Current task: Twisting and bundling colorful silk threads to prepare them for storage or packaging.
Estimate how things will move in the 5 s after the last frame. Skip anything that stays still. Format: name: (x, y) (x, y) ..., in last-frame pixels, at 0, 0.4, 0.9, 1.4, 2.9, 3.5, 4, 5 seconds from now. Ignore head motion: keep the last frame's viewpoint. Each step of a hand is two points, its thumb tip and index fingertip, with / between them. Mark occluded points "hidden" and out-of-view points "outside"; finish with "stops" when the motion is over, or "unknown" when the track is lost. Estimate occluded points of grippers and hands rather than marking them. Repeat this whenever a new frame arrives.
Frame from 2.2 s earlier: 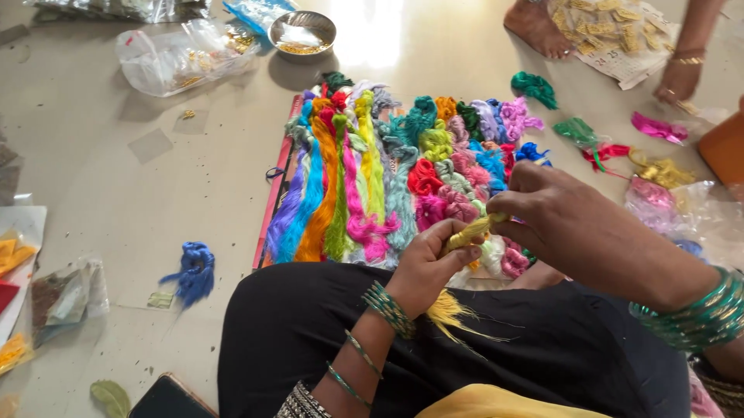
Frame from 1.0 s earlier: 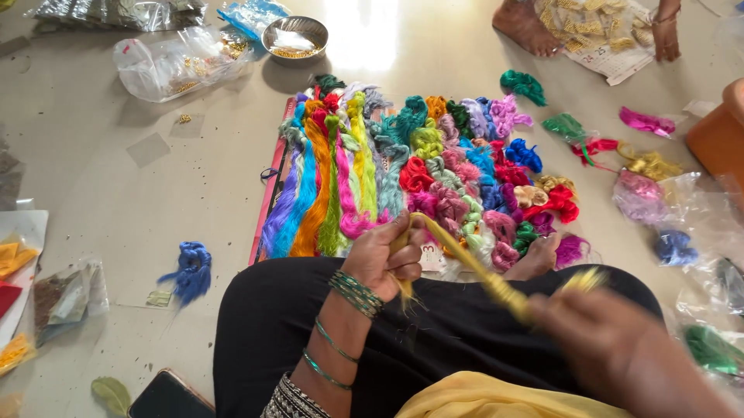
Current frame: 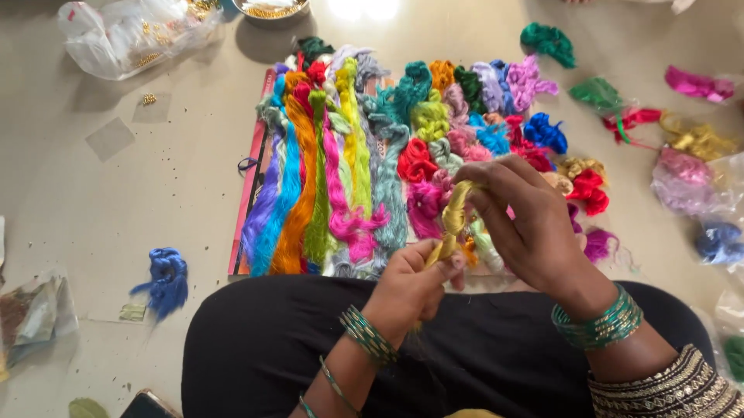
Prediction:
golden yellow silk thread skein: (455, 217) (459, 214) (509, 216) (496, 236) (514, 251) (458, 283) (457, 230) (418, 232)
left hand: (455, 256)/(461, 263) (404, 233)/(432, 233) (412, 261)/(422, 292) (381, 231)/(392, 256) (436, 292)/(436, 320) (369, 235)/(378, 247) (437, 258)/(466, 274) (409, 229)/(439, 233)
right hand: (472, 193)/(463, 174) (516, 200)/(511, 179) (625, 180)/(629, 160) (633, 257)/(631, 225) (619, 221)/(614, 193) (567, 336)/(554, 312) (476, 190)/(464, 174) (440, 241)/(430, 220)

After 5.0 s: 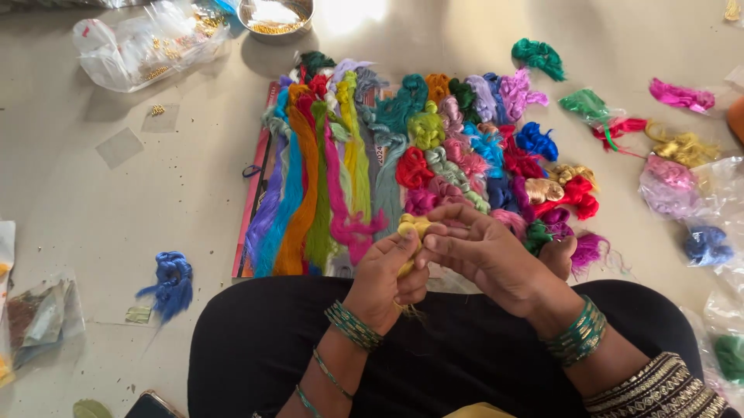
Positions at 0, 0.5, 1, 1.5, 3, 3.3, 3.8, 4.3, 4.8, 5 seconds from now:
left hand: (405, 227)/(435, 231) (412, 240)/(424, 256) (416, 242)/(409, 237) (415, 236)/(424, 238) (421, 243)/(423, 241) (424, 241)/(429, 238) stops
right hand: (436, 239)/(426, 218) (432, 257)/(443, 243) (433, 244)/(443, 231) (439, 239)/(438, 228) (442, 231)/(430, 226) (445, 229)/(430, 222) (446, 247)/(428, 219) (446, 229)/(432, 217) (451, 236)/(437, 222) (448, 236)/(433, 221)

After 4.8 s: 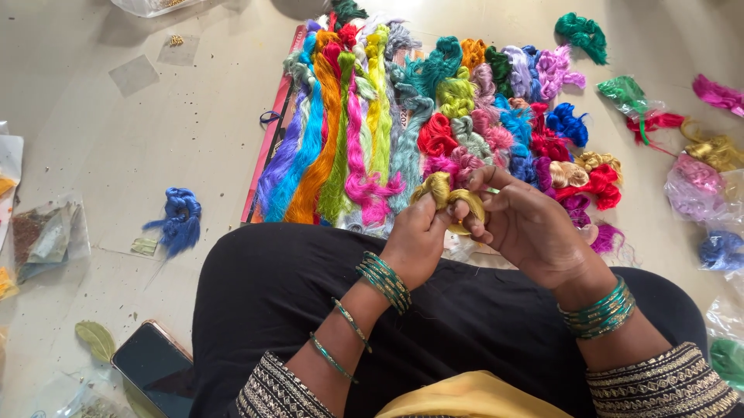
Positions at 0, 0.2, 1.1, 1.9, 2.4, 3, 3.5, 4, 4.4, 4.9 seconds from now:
golden yellow silk thread skein: (444, 193) (443, 192) (439, 192) (450, 210) (443, 202) (439, 196) (445, 199) (450, 206) (452, 213) (457, 217)
left hand: (452, 206)/(454, 202) (454, 206)/(457, 202) (444, 209)/(443, 206) (447, 221)/(434, 201) (441, 210)/(431, 204) (435, 211)/(432, 218) (436, 207)/(441, 208) (442, 213)/(448, 198) (442, 217)/(449, 203) (446, 213)/(453, 198)
right hand: (488, 202)/(476, 187) (485, 201)/(471, 185) (460, 214)/(460, 191) (463, 214)/(455, 207) (462, 204)/(447, 192) (460, 198)/(444, 185) (467, 195)/(448, 202) (472, 204)/(462, 209) (476, 217)/(462, 223) (473, 212)/(451, 209)

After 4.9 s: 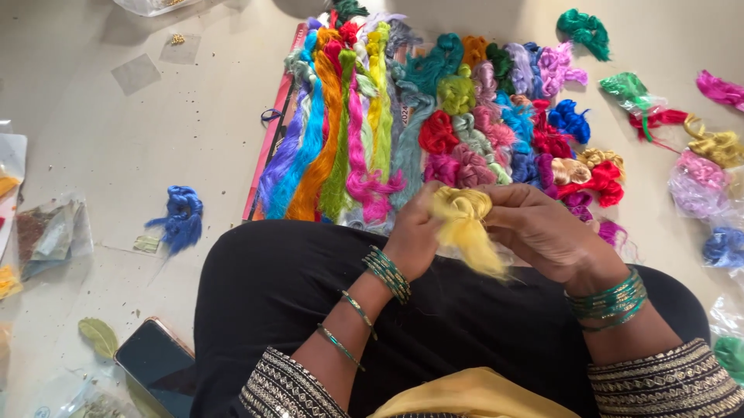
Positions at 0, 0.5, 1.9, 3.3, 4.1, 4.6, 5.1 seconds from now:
golden yellow silk thread skein: (463, 215) (441, 200) (458, 196) (492, 179) (516, 172) (504, 172) (481, 189)
left hand: (452, 211)/(459, 195) (434, 206)/(441, 198) (449, 192)/(454, 190) (454, 193)/(467, 195) (459, 198)/(469, 235) (442, 203)/(433, 198) (424, 200)/(421, 200)
right hand: (479, 210)/(458, 207) (471, 199)/(467, 196) (476, 197)/(457, 179) (527, 157)/(520, 147) (571, 131)/(571, 124) (564, 152)/(564, 142) (524, 190)/(526, 175)

